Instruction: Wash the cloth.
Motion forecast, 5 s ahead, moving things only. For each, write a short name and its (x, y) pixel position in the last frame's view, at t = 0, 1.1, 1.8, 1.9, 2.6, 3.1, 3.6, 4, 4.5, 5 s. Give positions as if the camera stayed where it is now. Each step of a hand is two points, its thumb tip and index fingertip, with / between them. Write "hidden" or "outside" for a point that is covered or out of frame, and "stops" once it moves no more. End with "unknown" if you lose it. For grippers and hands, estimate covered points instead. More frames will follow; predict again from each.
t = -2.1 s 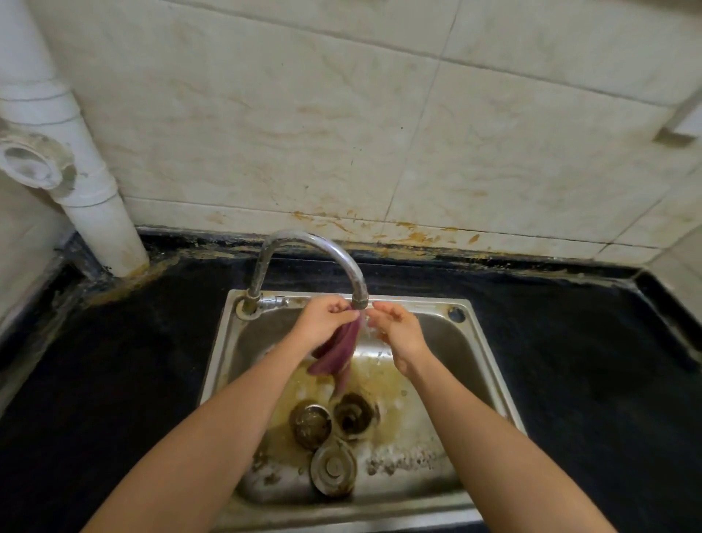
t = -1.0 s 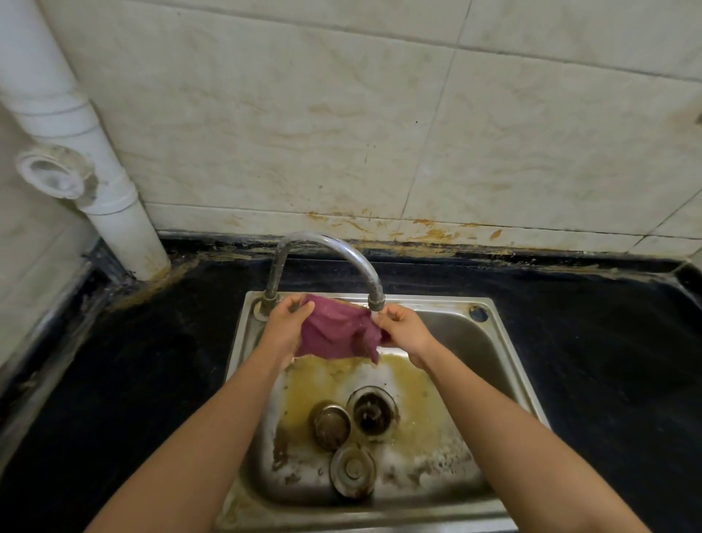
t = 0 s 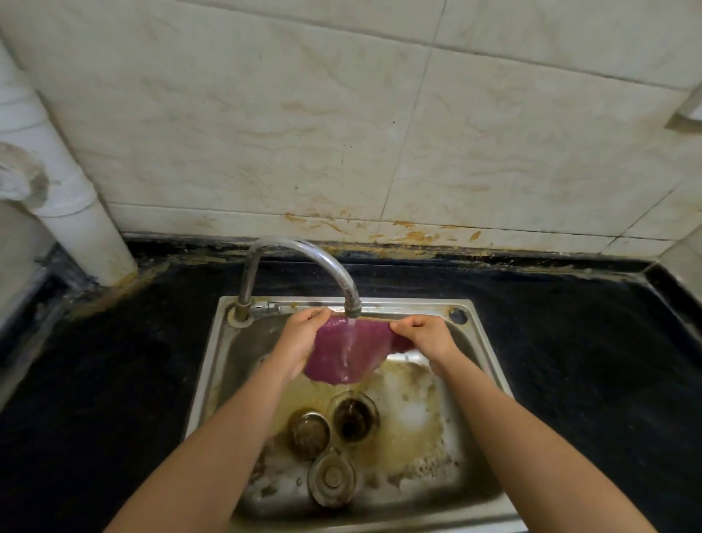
purple cloth: (349, 348) (308, 351) (344, 355) (349, 356) (378, 356) (382, 334) (354, 348) (298, 351) (318, 351) (378, 347)
left hand: (331, 310)/(339, 312) (272, 312)/(283, 313) (342, 362)/(339, 351) (335, 356)/(336, 357) (370, 327)/(373, 335) (348, 325)/(349, 328) (326, 322)/(329, 325) (259, 330)/(260, 330) (274, 326)/(278, 326) (338, 324)/(342, 323)
right hand: (389, 326)/(392, 332) (359, 327)/(358, 322) (350, 326)/(354, 303) (355, 322)/(360, 298) (440, 317)/(434, 319) (444, 299)/(440, 299) (418, 309)/(419, 316) (358, 318)/(355, 316) (370, 315)/(367, 313) (438, 322)/(438, 319)

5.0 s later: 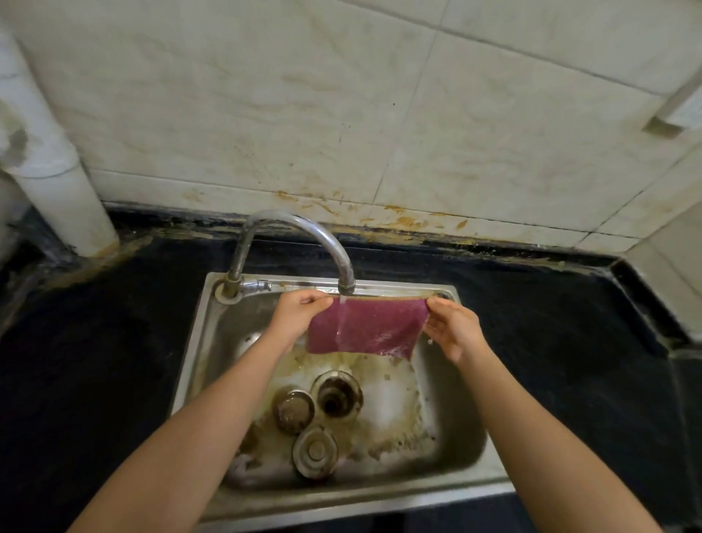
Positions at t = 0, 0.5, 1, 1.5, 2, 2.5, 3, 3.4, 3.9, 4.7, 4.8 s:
purple cloth: (367, 325) (371, 326) (319, 321) (312, 327) (317, 337) (321, 341) (313, 330) (329, 314) (357, 319) (320, 323) (316, 323)
left hand: (329, 302)/(333, 301) (342, 300)/(345, 300) (277, 294)/(280, 297) (281, 288)/(284, 297) (315, 300)/(318, 299) (319, 318)/(324, 298) (312, 302)/(320, 287) (309, 299)/(305, 307) (349, 303)/(349, 294) (306, 289)/(310, 291) (303, 289)/(308, 290)
right hand: (426, 303)/(426, 300) (432, 306)/(432, 304) (365, 288)/(363, 291) (355, 289)/(354, 292) (320, 324)/(310, 317) (345, 327)/(341, 300) (336, 312)/(335, 311) (347, 291)/(353, 295) (376, 283)/(377, 289) (341, 289)/(348, 294) (339, 292)/(346, 295)

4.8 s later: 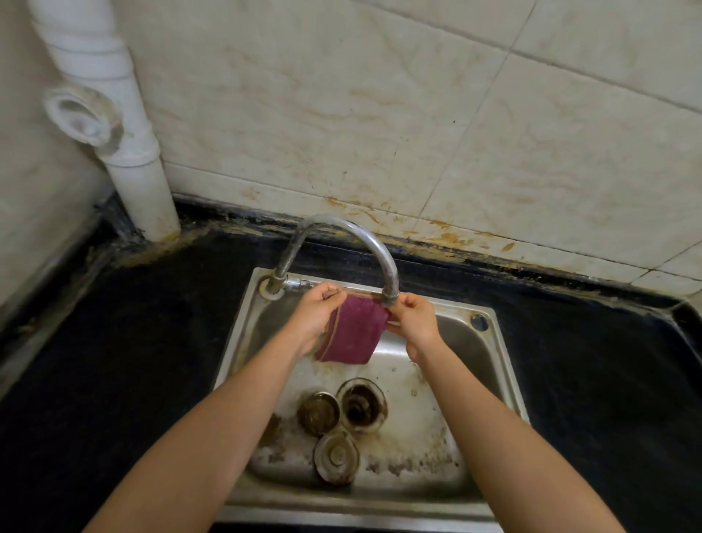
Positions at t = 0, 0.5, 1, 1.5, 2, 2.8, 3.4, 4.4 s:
purple cloth: (354, 329) (356, 325) (374, 326) (402, 327) (395, 329) (359, 331) (365, 335) (374, 335)
left hand: (346, 293)/(350, 295) (331, 311)/(320, 289) (350, 338)/(354, 326) (376, 300)/(384, 301) (361, 297)/(370, 298) (339, 304)/(352, 310) (360, 316)/(365, 310) (374, 297)/(378, 304)
right hand: (379, 301)/(387, 304) (369, 305)/(372, 307) (412, 303)/(411, 294) (445, 322)/(440, 316) (448, 324)/(440, 329) (390, 305)/(387, 315) (375, 324)/(370, 319) (410, 328)/(396, 322)

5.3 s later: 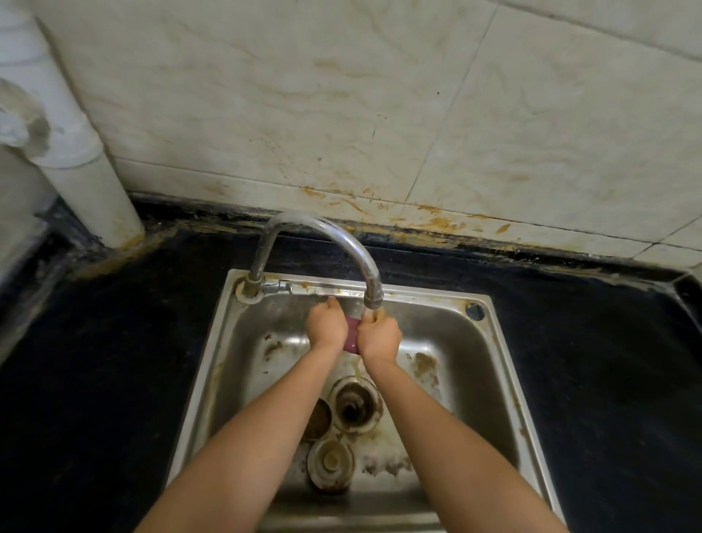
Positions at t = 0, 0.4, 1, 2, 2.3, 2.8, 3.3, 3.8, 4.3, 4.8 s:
purple cloth: (352, 335) (351, 325) (360, 334) (359, 334) (357, 334) (354, 332) (347, 329) (356, 330) (361, 341) (369, 366)
curved chrome faucet spout: (321, 223) (321, 223) (321, 223) (321, 223) (321, 223) (321, 223) (321, 223) (322, 209) (320, 200) (326, 221)
left hand: (327, 295)/(337, 308) (343, 291)/(345, 296) (348, 298)/(363, 315) (344, 296)/(358, 315) (342, 295)/(353, 313) (299, 292)/(310, 301) (304, 276)/(311, 285) (294, 243)/(303, 260) (293, 246)/(294, 249) (352, 343)/(351, 329)
right hand: (371, 308)/(362, 325) (354, 310)/(349, 317) (357, 312)/(354, 327) (361, 312)/(353, 327) (368, 309)/(355, 326) (347, 327)/(347, 319) (348, 316)/(347, 304) (355, 319)/(352, 305) (356, 329)/(354, 314) (352, 354)/(362, 347)

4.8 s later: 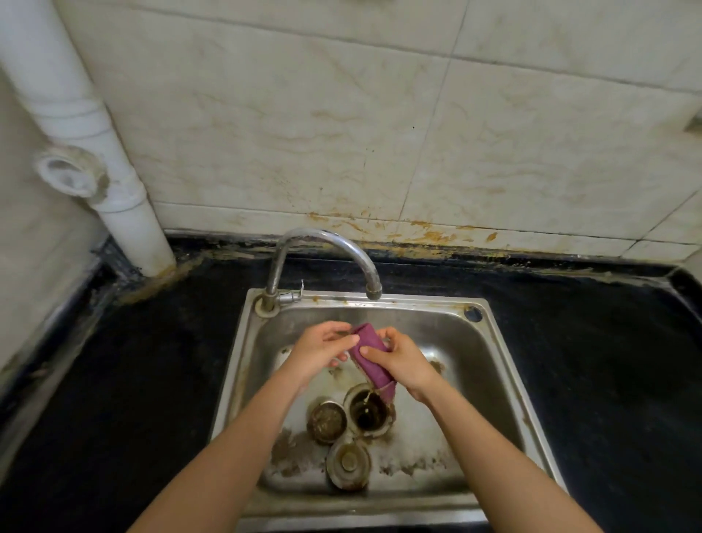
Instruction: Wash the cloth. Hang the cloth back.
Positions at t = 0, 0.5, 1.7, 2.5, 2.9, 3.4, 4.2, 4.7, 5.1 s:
purple cloth: (373, 358) (364, 351) (353, 381) (361, 360) (368, 383) (447, 421) outside hidden hidden
left hand: (356, 338)/(356, 328) (355, 354)/(349, 332) (347, 371)/(339, 372) (341, 360)/(346, 346) (347, 368)/(356, 351) (407, 386)/(427, 380) outside unknown
right hand: (357, 348)/(366, 341) (376, 358)/(380, 349) (351, 373)/(359, 375) (358, 383)/(362, 354) (375, 391)/(372, 385) (474, 422)/(467, 425) outside unknown

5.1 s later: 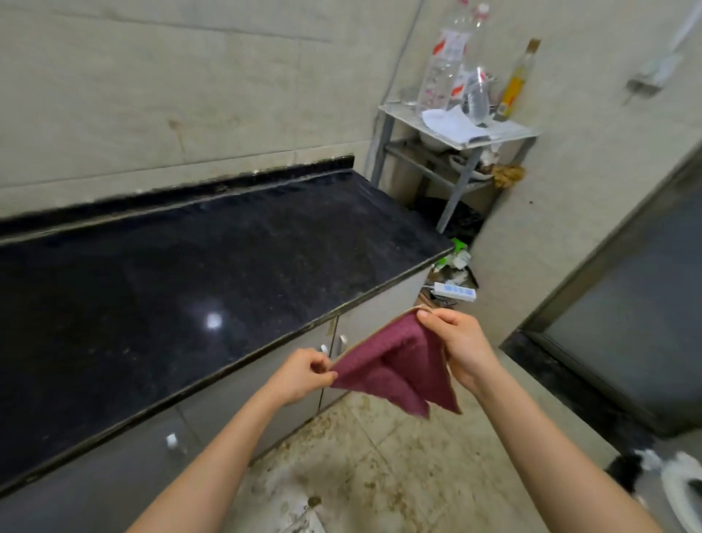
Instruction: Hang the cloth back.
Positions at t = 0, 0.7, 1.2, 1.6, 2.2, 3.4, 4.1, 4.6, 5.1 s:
purple cloth: (400, 365) (545, 370) (657, 385) (663, 340) (659, 311) (596, 212) (552, 162) (537, 133) (507, 144)
left hand: (335, 376)/(331, 381) (496, 328)/(506, 330) (600, 342)/(611, 347) (613, 305)/(624, 307) (616, 284)/(627, 285) (567, 207)/(577, 206) (530, 154)/(545, 145) (514, 115)/(516, 108) (497, 111)/(490, 106)
right hand: (414, 314)/(412, 318) (615, 368)/(623, 378) outside outside (701, 315)/outside (610, 200)/(623, 199) (560, 154)/(564, 154) (549, 113)/(551, 112) (525, 116)/(522, 117)

